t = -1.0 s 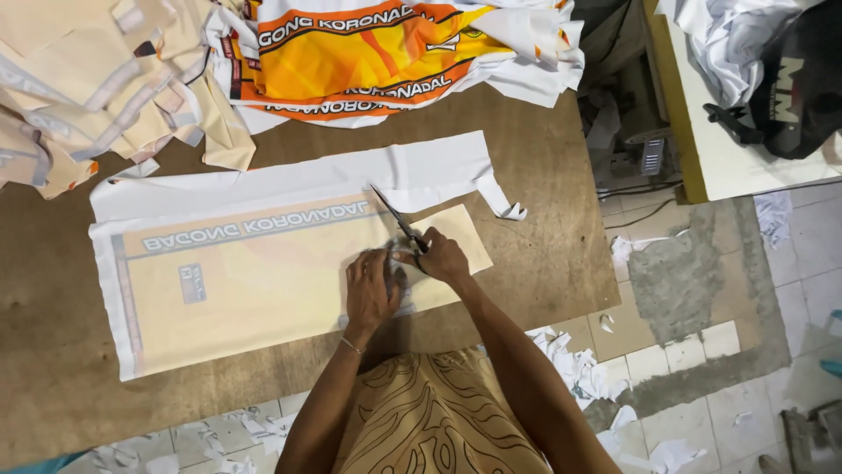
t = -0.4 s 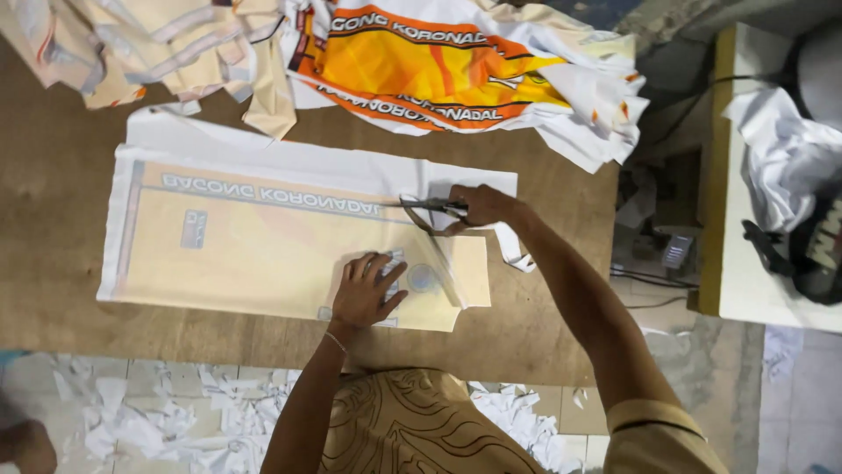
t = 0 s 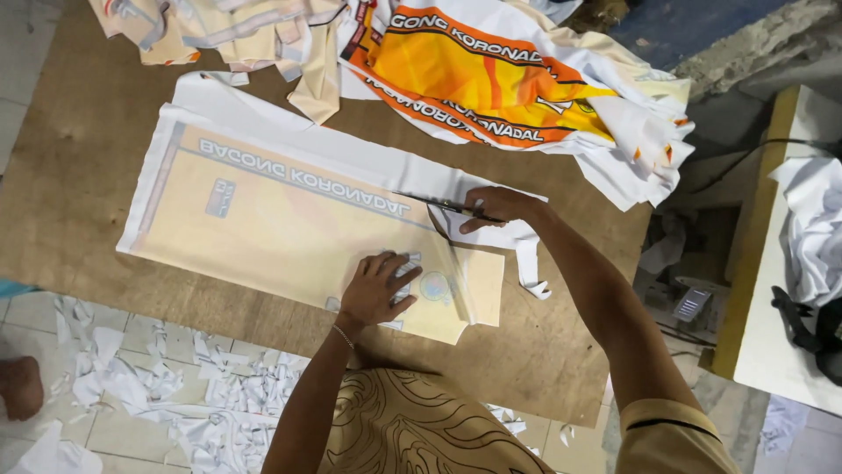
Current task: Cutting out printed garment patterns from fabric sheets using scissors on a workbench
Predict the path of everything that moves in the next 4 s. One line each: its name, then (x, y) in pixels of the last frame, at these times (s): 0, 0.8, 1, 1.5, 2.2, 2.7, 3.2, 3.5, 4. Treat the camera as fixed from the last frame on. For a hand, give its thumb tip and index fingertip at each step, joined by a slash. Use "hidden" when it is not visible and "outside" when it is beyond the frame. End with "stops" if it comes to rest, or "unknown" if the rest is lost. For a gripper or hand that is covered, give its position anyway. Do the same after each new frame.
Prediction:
black-handled scissors: (447, 205) (404, 193) (382, 186) (349, 175) (310, 160) (265, 146) (225, 134) (202, 129) (229, 231)
left hand: (416, 296)/(421, 268) (411, 295)/(416, 267) (412, 298)/(415, 268) (246, 228)/(234, 213) (181, 240)/(144, 218) (179, 239)/(145, 217) (179, 240)/(145, 220) (178, 241)/(144, 222) (166, 253)/(142, 231)
right hand: (461, 234)/(467, 214) (414, 226)/(426, 205) (385, 220)/(404, 192) (354, 209)/(374, 179) (318, 193)/(336, 165) (265, 180)/(288, 151) (228, 169)/(250, 142) (207, 167)/(236, 139) (236, 263)/(255, 244)

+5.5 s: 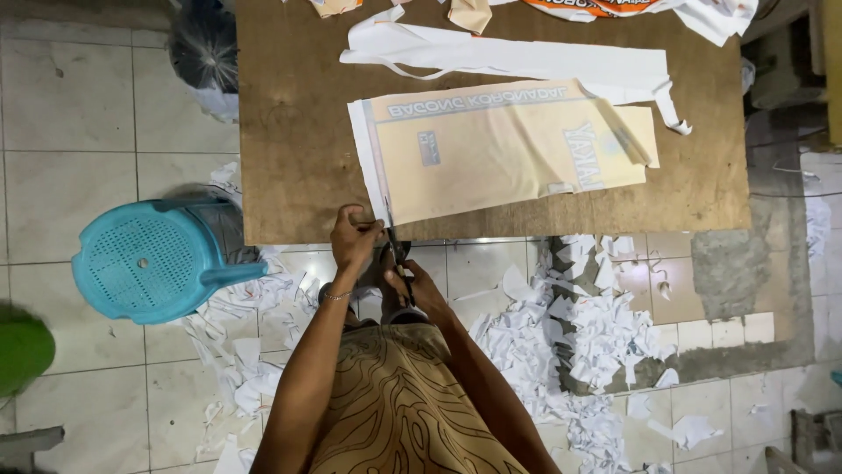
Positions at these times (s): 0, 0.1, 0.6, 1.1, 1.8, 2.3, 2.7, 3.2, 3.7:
black-handled scissors: (396, 250) (398, 251) (390, 231) (382, 194) (375, 153) (372, 144) (397, 153) (600, 246) hidden
pale orange printed fabric panel: (503, 151) (504, 153) (499, 150) (502, 144) (505, 147) (513, 148) (513, 148) (588, 140) (592, 139)
left hand: (380, 223)/(362, 211) (379, 223)/(361, 212) (378, 224)/(357, 213) (379, 224)/(357, 215) (383, 225)/(357, 217) (381, 229)/(358, 221) (354, 295)/(351, 286) (594, 122)/(592, 124) (553, 101)/(545, 105)
right hand: (384, 269)/(393, 273) (383, 269)/(394, 274) (384, 245)/(389, 256) (378, 200)/(385, 229) (366, 168)/(374, 187) (358, 147)/(371, 169) (385, 176)/(399, 176) (584, 255)/(581, 260) unknown

